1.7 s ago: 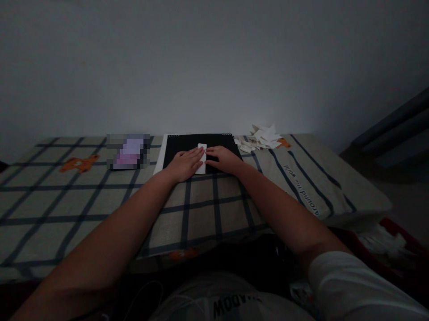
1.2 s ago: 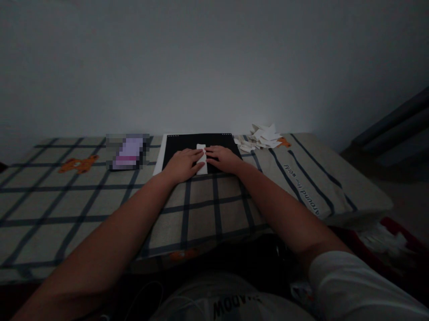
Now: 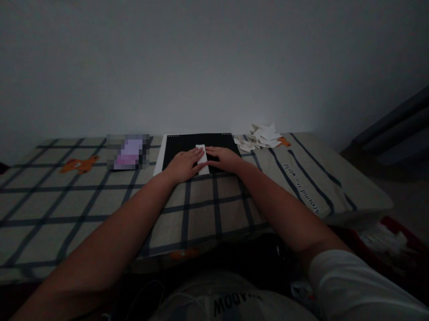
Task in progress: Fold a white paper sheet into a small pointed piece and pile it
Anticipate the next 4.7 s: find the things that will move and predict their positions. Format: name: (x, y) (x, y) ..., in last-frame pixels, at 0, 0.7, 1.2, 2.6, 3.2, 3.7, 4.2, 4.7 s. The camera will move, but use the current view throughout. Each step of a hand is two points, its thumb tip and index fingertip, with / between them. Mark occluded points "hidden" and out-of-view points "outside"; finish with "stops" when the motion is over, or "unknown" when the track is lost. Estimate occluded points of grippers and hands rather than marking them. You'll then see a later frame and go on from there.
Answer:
left hand: (207, 164)/(206, 151) (205, 164)/(205, 152) (201, 163)/(203, 152) (198, 156)/(201, 147) (200, 165)/(201, 152) (201, 169)/(203, 161) (200, 167)/(203, 161) (201, 165)/(200, 152)
right hand: (205, 164)/(200, 152) (206, 164)/(203, 162) stops

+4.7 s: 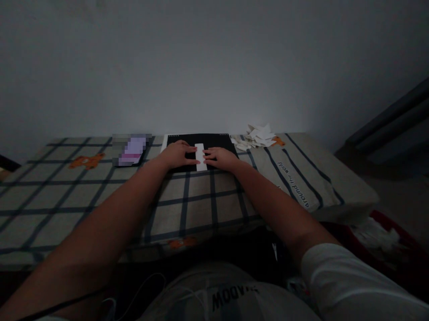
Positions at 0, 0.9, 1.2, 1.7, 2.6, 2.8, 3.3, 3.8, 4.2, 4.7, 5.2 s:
white folded paper sheet: (200, 157) (201, 157) (200, 157) (201, 158) (200, 157) (200, 158) (201, 157) (199, 151) (202, 145) stops
left hand: (199, 163)/(199, 151) (197, 154)/(196, 146) (199, 165)/(199, 146) (198, 174)/(201, 150) (201, 155)/(198, 147) (201, 155)/(195, 141) (198, 158)/(197, 152) (198, 150)/(196, 143) (195, 144)/(193, 137) (197, 147)/(193, 137) (199, 149)/(196, 141)
right hand: (205, 163)/(202, 160) (205, 163)/(202, 160) (206, 163)/(202, 160) (206, 163)/(201, 161) (205, 163)/(199, 159) (205, 163)/(200, 159) (204, 161)/(203, 153) (205, 151)/(201, 146) (214, 133)/(206, 134) (206, 147)/(210, 148) (207, 150)/(205, 141)

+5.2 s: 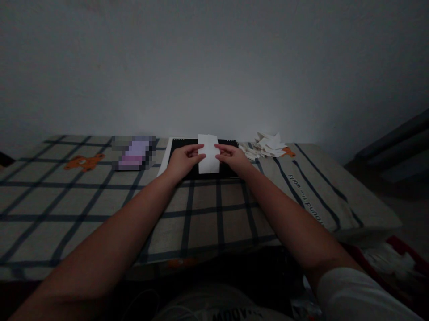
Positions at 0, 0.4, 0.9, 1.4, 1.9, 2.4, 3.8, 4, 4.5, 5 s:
white folded paper sheet: (208, 154) (210, 156) (210, 166) (207, 161) (206, 166) (210, 165) (205, 159) (207, 159) stops
left hand: (206, 156)/(203, 147) (207, 155)/(207, 152) (210, 157)/(207, 160) (206, 153)/(202, 156) (207, 156)/(206, 157) (206, 155)/(206, 154) (202, 153)/(201, 152) (203, 155)/(203, 151) (204, 155)/(204, 150) (207, 157)/(207, 152)
right hand: (215, 157)/(212, 148) (216, 153)/(215, 152) (213, 157)/(211, 156) (214, 160)/(213, 161) (212, 161)/(212, 159) (214, 156)/(213, 156) (215, 161)/(212, 163) (217, 159)/(216, 161) (215, 161)/(210, 159) (213, 160)/(211, 161)

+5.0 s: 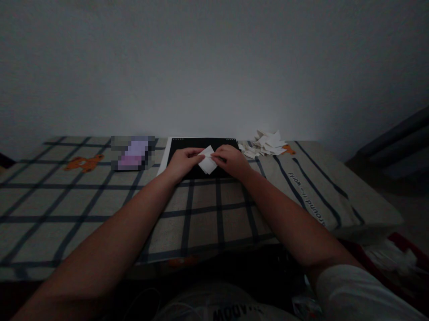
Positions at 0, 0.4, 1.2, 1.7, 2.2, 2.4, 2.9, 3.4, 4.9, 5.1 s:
white folded paper sheet: (208, 160) (208, 162) (204, 167) (210, 166) (210, 166) (211, 166) (210, 166) (209, 168) (213, 171) (213, 168)
left hand: (207, 156)/(206, 151) (205, 160)/(208, 154) (205, 157)/(206, 157) (208, 158)/(209, 157) (208, 161)/(209, 159) (208, 160)/(209, 159) (208, 160)/(209, 160) (208, 161)/(208, 161) (210, 163)/(208, 166) (208, 163)/(208, 165)

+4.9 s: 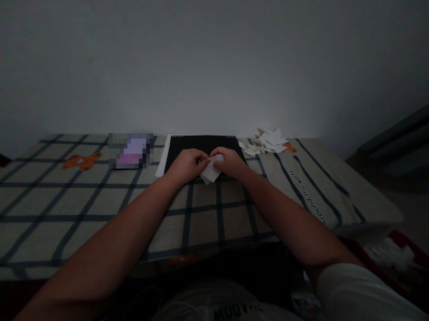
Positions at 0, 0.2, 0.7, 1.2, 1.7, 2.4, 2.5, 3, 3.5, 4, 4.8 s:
white folded paper sheet: (212, 169) (213, 166) (210, 161) (209, 159) (207, 151) (213, 156) stops
left hand: (210, 161)/(208, 164) (207, 161)/(207, 163) (204, 153)/(203, 157) (205, 154)/(205, 157) (201, 148)/(200, 147) (208, 162)/(211, 163) (208, 165)/(210, 164) (209, 169)/(213, 163) (213, 174)/(214, 163) (214, 176)/(217, 161) (218, 183)/(218, 164)
right hand: (216, 164)/(209, 159) (218, 159)/(211, 150) (214, 151)/(215, 152) (211, 155)/(214, 159) (214, 152)/(217, 153) (220, 154)/(218, 154) (221, 153)/(219, 153) (222, 150)/(219, 152) (223, 153)/(222, 154) (219, 157)/(218, 155) (221, 156)/(220, 158)

